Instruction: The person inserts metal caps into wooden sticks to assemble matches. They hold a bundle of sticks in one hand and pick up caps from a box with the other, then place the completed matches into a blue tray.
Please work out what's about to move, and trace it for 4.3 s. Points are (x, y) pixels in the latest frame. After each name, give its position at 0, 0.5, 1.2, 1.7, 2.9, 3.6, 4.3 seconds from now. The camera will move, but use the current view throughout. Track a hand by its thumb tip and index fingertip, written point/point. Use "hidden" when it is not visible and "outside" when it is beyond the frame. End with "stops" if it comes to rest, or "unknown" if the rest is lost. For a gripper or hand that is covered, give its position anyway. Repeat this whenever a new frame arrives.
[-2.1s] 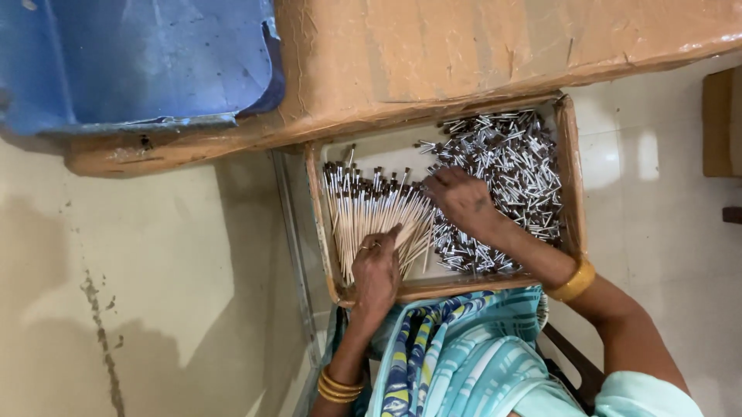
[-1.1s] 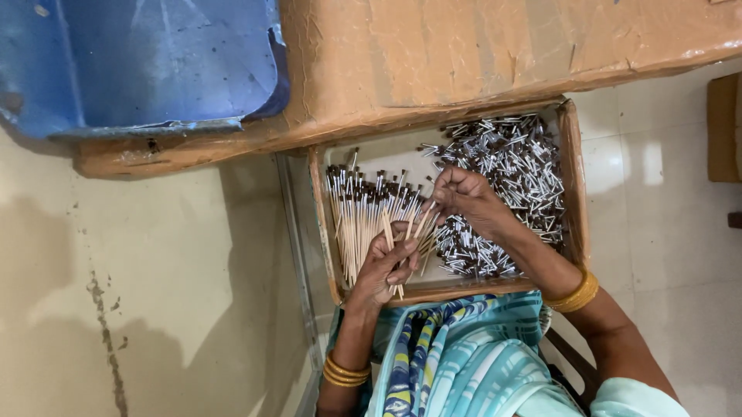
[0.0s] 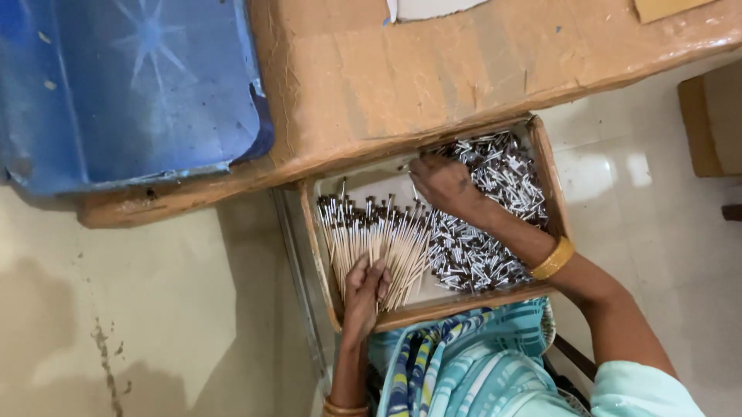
few bare wooden sticks: (376, 257) (389, 256) (385, 254) (372, 260) (367, 265) (396, 252) hidden
left hand: (380, 263)/(387, 253) (395, 258)/(401, 245) (386, 261)/(387, 244) (379, 261)/(378, 242) (371, 270)/(370, 257) (387, 265)/(394, 258) (350, 250)/(322, 230)
right hand: (423, 176)/(420, 172) (418, 204)/(416, 209) (402, 211)/(400, 214) (405, 180)/(403, 176) (410, 172)/(403, 162) (407, 214)/(407, 219) (435, 259)/(418, 256)

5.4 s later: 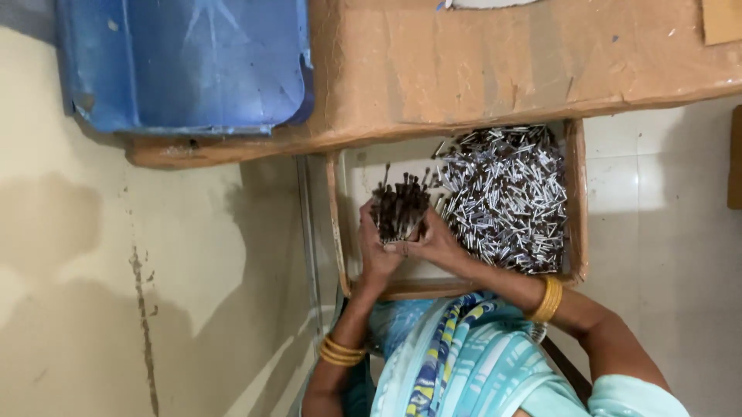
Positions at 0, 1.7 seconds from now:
bundle of metal-capped wooden sticks: (400, 212) (191, 71)
left hand: (416, 227)/(379, 196) (186, 139)/(196, 93)
right hand: (395, 246)/(402, 205) (245, 101)/(234, 48)

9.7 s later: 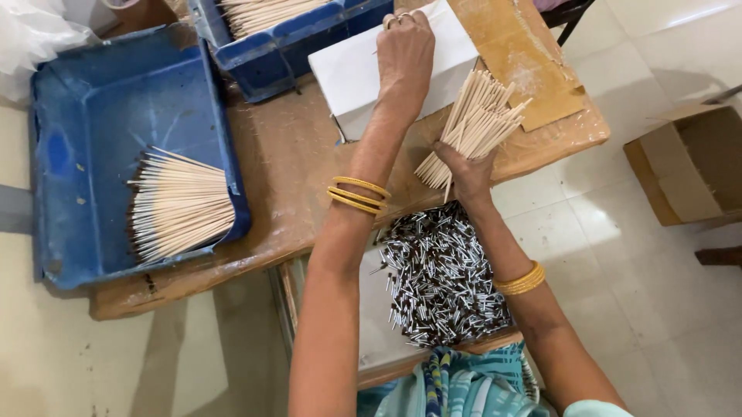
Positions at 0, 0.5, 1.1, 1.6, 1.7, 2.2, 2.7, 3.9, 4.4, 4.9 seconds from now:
thick bundle of bare wooden sticks: (473, 127) (468, 107) (399, 150) (395, 158) (394, 154) (397, 300) (425, 347) (373, 296) (386, 288) (371, 288)
single bare wooden stick: (400, 70) (389, 103) hidden hidden hidden hidden hidden hidden hidden hidden
left hand: (412, 40)/(408, 18) (385, 129)/(391, 121) (423, 182)/(394, 125) (424, 172)/(406, 137) (424, 169)/(413, 146) (406, 314)/(412, 277) (439, 356)/(437, 331) (392, 299)/(387, 278) (402, 291)/(396, 272) (387, 290)/(382, 272)
right hand: (438, 146)/(449, 133) (418, 118)/(430, 103) (398, 186)/(392, 143) (393, 182)/(385, 155) (394, 188)/(385, 164) (413, 327)/(389, 308) (394, 296)/(377, 297) (403, 275)/(398, 273) (400, 278)/(398, 270) (400, 281)/(396, 252)

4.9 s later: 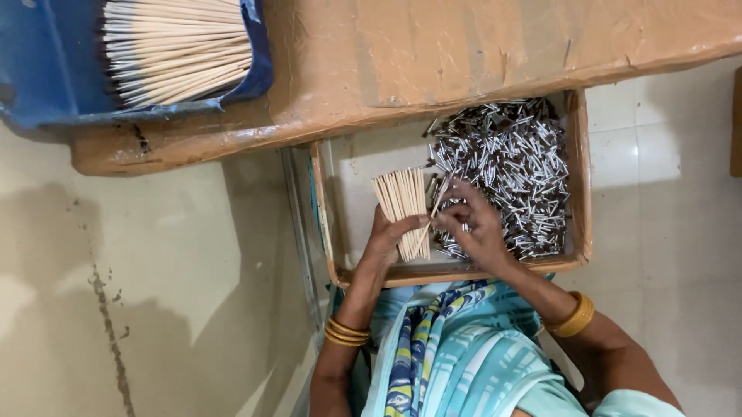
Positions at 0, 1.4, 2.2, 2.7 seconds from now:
small bunch of bare wooden sticks: (438, 202) (437, 188) (449, 192) (456, 189)
right hand: (443, 214)/(448, 181) (431, 209)/(430, 196) (433, 208)/(430, 200) (450, 204)/(443, 196)

